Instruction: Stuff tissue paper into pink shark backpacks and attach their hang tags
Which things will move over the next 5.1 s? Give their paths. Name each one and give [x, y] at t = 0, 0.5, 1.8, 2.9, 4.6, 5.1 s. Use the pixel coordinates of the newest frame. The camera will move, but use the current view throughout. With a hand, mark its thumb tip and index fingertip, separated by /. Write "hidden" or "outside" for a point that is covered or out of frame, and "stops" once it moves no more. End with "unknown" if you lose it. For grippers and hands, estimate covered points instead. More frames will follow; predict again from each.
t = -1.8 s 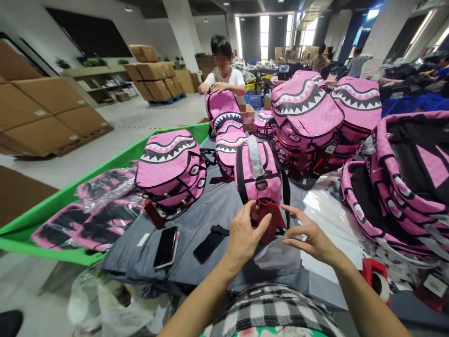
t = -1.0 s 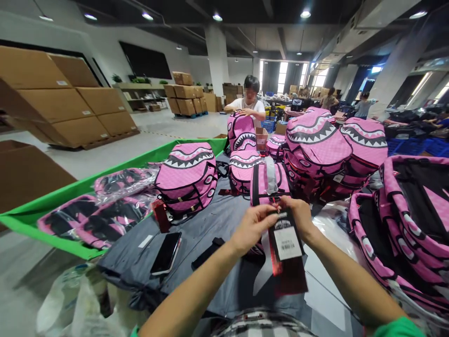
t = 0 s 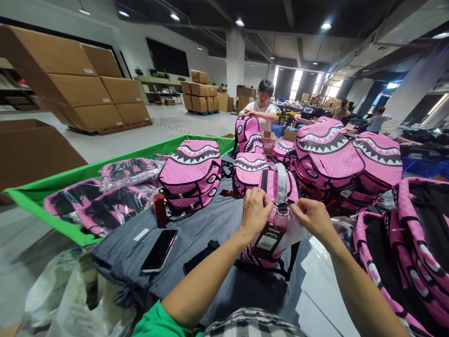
white tissue paper sheet: [292, 230] [295, 226] [279, 217] [277, 219] hidden hidden
left hand: [266, 202]/[266, 205] [269, 207]/[267, 216] [266, 208]/[266, 210] [281, 199]/[276, 213] unknown
right hand: [290, 206]/[298, 217] [291, 205]/[300, 214] [283, 208]/[272, 210] [284, 207]/[279, 209] outside outside

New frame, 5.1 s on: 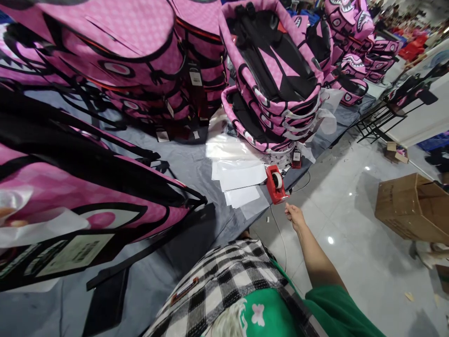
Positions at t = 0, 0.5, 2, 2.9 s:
pink shark backpack: hidden [87, 180] [22, 199] [51, 190]
white tissue paper sheet: hidden [84, 198] [37, 214] [90, 203]
piece of clear tape: [286, 203] [230, 202] [35, 188] hidden
right hand: [285, 201]/[285, 208] [218, 201]/[228, 207] [39, 194]/[53, 203] [130, 196]/[141, 217]

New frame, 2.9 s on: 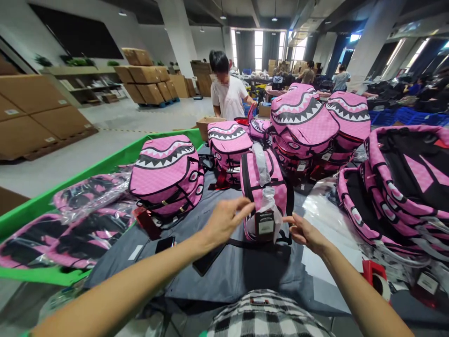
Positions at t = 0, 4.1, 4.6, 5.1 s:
dark slim smartphone: [208, 260] [208, 260] [215, 246] [203, 249]

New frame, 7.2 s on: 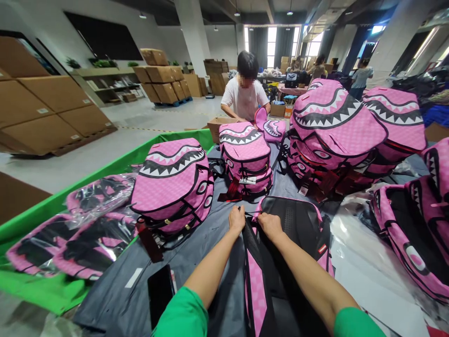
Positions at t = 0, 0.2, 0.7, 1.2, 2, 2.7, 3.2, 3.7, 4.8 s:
pink shark backpack: [289, 267] [287, 264] [290, 264] [291, 265] [291, 256] stops
dark slim smartphone: hidden hidden hidden hidden [216, 271] [225, 262] [224, 269] stops
left hand: [244, 203]/[242, 208] [243, 204]/[243, 208] [253, 202]/[250, 206] [286, 202]/[281, 201] [223, 279]/[208, 267] [232, 266]/[217, 258] [219, 321]/[219, 298] [225, 276]/[223, 260] [234, 285]/[226, 270]
right hand: [260, 219]/[259, 221] [260, 217]/[260, 218] [266, 219]/[260, 216] [276, 298]/[265, 293] [292, 294]/[292, 294] stops

